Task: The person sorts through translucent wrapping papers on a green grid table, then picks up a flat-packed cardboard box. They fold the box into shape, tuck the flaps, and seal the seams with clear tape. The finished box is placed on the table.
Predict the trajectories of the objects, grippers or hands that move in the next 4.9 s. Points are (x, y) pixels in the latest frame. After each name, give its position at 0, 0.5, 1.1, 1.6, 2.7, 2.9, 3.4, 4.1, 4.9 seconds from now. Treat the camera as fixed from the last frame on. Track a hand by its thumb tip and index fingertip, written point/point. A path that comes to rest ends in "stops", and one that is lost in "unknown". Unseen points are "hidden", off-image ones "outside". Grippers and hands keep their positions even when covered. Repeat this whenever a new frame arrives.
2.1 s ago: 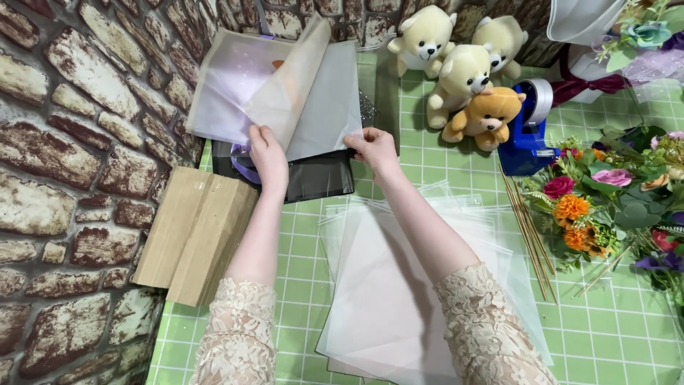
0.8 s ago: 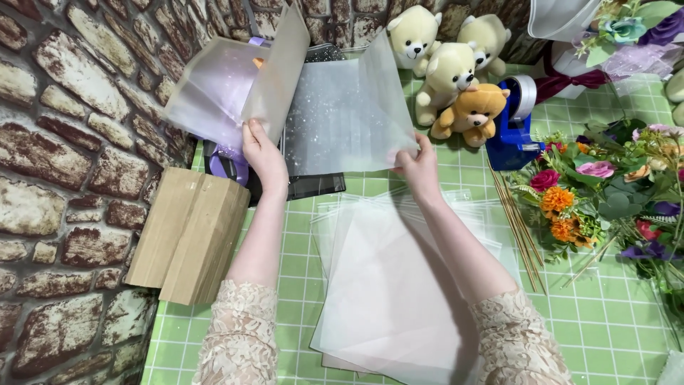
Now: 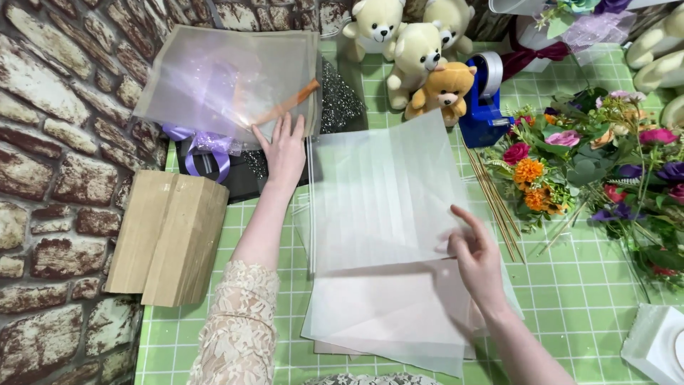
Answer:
translucent white wrapping sheet: (385, 198) (388, 234) (390, 244) (390, 244) (390, 244) (390, 244) (389, 239) (386, 237) (343, 208)
stack of white and pale pink wrapping papers: (401, 289) (401, 289) (401, 289) (401, 289) (401, 289) (401, 289) (391, 273) (389, 269) (375, 251)
bunch of translucent gray-beige wrapping sheets: (233, 83) (255, 99) (258, 101) (269, 91) (238, 86) (246, 107) stops
lavender satin ribbon: (205, 148) (205, 148) (205, 148) (204, 123) (251, 125) (255, 121) (256, 137) stops
lilac glitter mesh sheet: (214, 80) (214, 80) (214, 80) (209, 92) (237, 77) (243, 73) (261, 93) stops
left hand: (299, 137)/(301, 117) (350, 164)/(337, 127) (218, 128)/(214, 112) (253, 154)/(233, 135) (240, 101)/(234, 61) (254, 132)/(236, 92) (333, 255)/(307, 230) (340, 260)/(317, 243) (286, 243)/(278, 233)
right hand: (453, 239)/(453, 208) (444, 284)/(443, 268) (337, 196)/(324, 181) (316, 139)/(314, 112) (336, 162)/(329, 145) (412, 175)/(407, 157) (443, 264)/(465, 242) (435, 263)/(461, 248) (453, 246)/(460, 223)

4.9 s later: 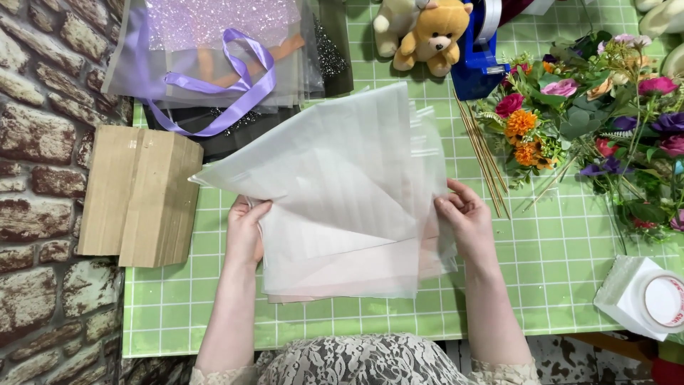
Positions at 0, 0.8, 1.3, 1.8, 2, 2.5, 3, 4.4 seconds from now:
translucent white wrapping sheet: (326, 166) (309, 151) (360, 184) (312, 170) (316, 174) (324, 200) (306, 194) (338, 188)
stack of white and pale pink wrapping papers: (358, 209) (351, 207) (376, 213) (377, 201) (381, 200) (378, 196) (379, 198) (366, 201)
left hand: (269, 203)/(259, 193) (266, 201)/(259, 187) (350, 218)/(319, 175) (359, 225)/(360, 199) (358, 229)/(361, 209) (380, 273)/(375, 234) (319, 253)/(343, 252) (235, 209)/(195, 188)
right hand: (439, 203)/(448, 180) (417, 213)/(427, 204) (447, 204)/(454, 204) (455, 199)/(457, 198) (463, 197)/(460, 189) (437, 205)/(452, 209) (426, 202)/(459, 188) (389, 227)/(388, 201)

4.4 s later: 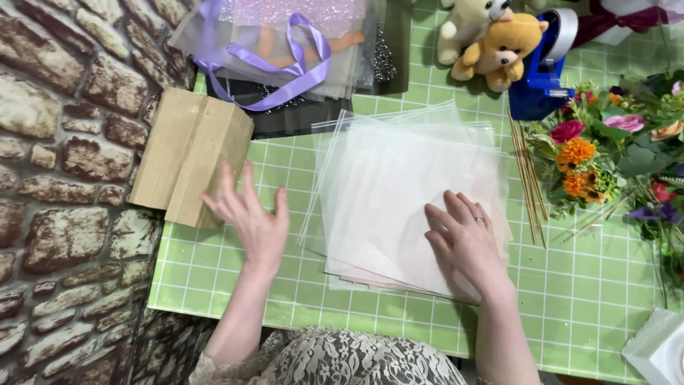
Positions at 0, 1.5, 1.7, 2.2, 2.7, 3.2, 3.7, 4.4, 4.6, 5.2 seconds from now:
brown cardboard box with white foam insert: (208, 160) (403, 246) (406, 249) (347, 174) (362, 170) (361, 156) (380, 181) (393, 165) (397, 165) (403, 165)
left hand: (280, 188)/(249, 161) (400, 278)/(374, 209) (406, 273)/(377, 208) (333, 175)/(366, 169) (329, 164)/(366, 161) (336, 163)/(316, 147) (353, 188)/(354, 165) (381, 184)/(348, 154) (402, 190)/(350, 153) (378, 150)/(384, 160)
right hand: (424, 233)/(426, 208) (424, 252)/(432, 214) (442, 234)/(429, 213) (458, 254)/(448, 203) (451, 248)/(443, 204) (451, 244)/(445, 207) (442, 260)/(474, 218) (403, 238)/(449, 195) (402, 232)/(447, 186) (423, 206)/(448, 168)

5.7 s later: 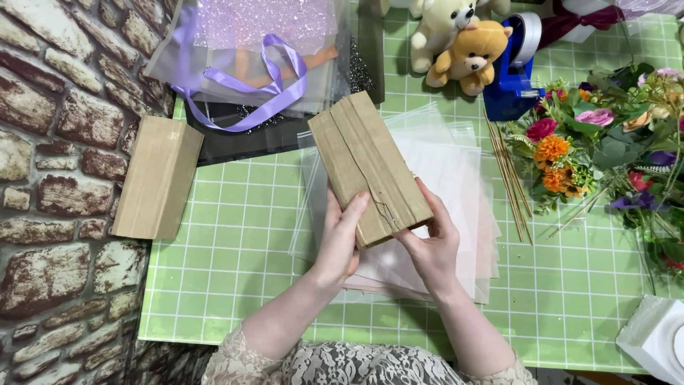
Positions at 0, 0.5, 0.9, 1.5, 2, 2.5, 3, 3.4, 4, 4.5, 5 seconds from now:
brown cardboard box with white foam insert: (369, 169) (371, 177) (373, 171) (373, 164) (361, 191) (350, 194) (335, 178) (350, 184) (382, 161) (409, 181) (397, 177)
left hand: (366, 189)/(333, 170) (379, 212)/(333, 180) (346, 216)/(325, 197) (389, 205)/(366, 180) (333, 187)/(356, 170) (332, 199)/(363, 184) (343, 216)/(346, 183) (372, 229)/(370, 198) (378, 167)/(356, 153) (419, 214)/(383, 173) (403, 195)/(380, 170)
right hand: (386, 225)/(421, 182) (397, 218)/(429, 194) (407, 218)/(433, 199) (399, 254)/(413, 218) (398, 243)/(407, 245) (380, 288)/(376, 281) (415, 263)/(384, 226) (400, 253)/(384, 239) (384, 224)/(434, 195) (415, 222)/(448, 213) (411, 222)/(448, 201)

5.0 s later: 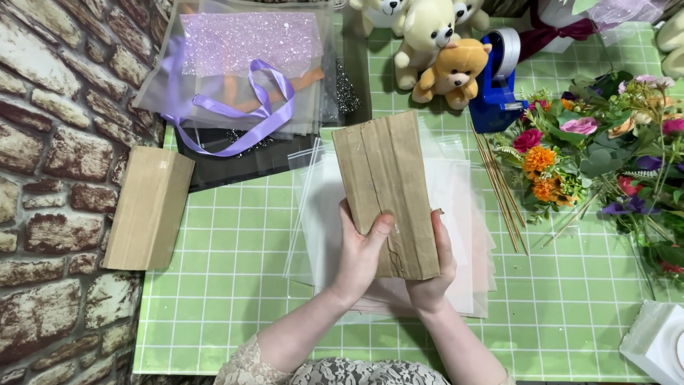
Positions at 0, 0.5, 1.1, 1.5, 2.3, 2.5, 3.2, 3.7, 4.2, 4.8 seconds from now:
brown cardboard box with white foam insert: (387, 196) (387, 203) (419, 241) (402, 231) (359, 186) (368, 177) (383, 236) (381, 249) (386, 268) (386, 265)
left hand: (392, 216)/(369, 190) (395, 228)/(369, 199) (399, 243)/(365, 211) (385, 243)/(361, 203) (335, 220)/(301, 212) (311, 214)/(263, 155) (389, 242)/(360, 167) (384, 205)/(379, 188) (384, 239)/(371, 232) (378, 224)/(375, 230)
right hand: (405, 239)/(440, 216) (411, 245)/(445, 227) (405, 212)/(433, 173) (473, 233)/(477, 209) (434, 239)/(443, 235) (449, 230)/(454, 224) (420, 206)/(427, 176) (398, 203)/(399, 184) (382, 209)/(386, 206) (394, 210)/(389, 200)

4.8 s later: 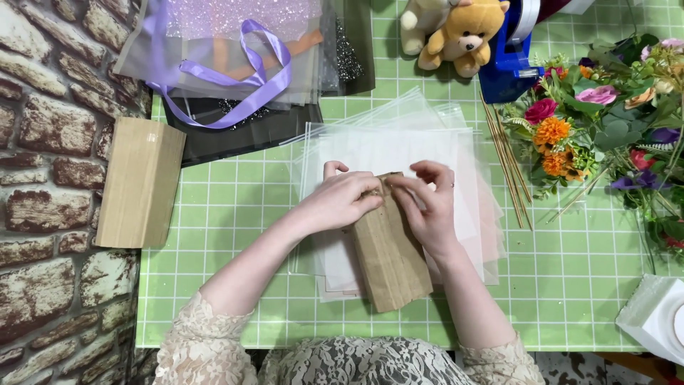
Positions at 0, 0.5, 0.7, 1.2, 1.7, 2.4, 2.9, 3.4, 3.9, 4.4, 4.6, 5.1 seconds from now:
brown cardboard box with white foam insert: (388, 243) (383, 256) (377, 252) (367, 253) (365, 263) (387, 265) (380, 268) (390, 273) (384, 257) (368, 219) (379, 207) (376, 210)
small strip of tape with brown cardboard backing: hidden hidden hidden hidden hidden hidden (402, 217) (411, 224) (428, 201) (455, 200) (449, 212) (449, 212)
left hand: (380, 201)/(376, 207) (386, 188)/(371, 205) (384, 185)/(368, 204) (380, 175)/(365, 199) (388, 178)/(371, 209) (391, 175)/(375, 213) (392, 174)/(373, 207) (406, 177)/(385, 217) (365, 157)/(355, 179) (321, 128)/(320, 165) (336, 124)/(340, 156) (379, 153)/(353, 156)
right hand: (396, 186)/(392, 176) (379, 206)/(391, 201) (376, 203)/(389, 205) (374, 206)/(389, 198) (373, 210)/(400, 227) (398, 205)/(403, 216) (385, 214)/(411, 232) (392, 221)/(417, 232) (464, 196)/(472, 225) (475, 172)/(477, 186) (389, 205)/(391, 180) (372, 206)/(375, 183)

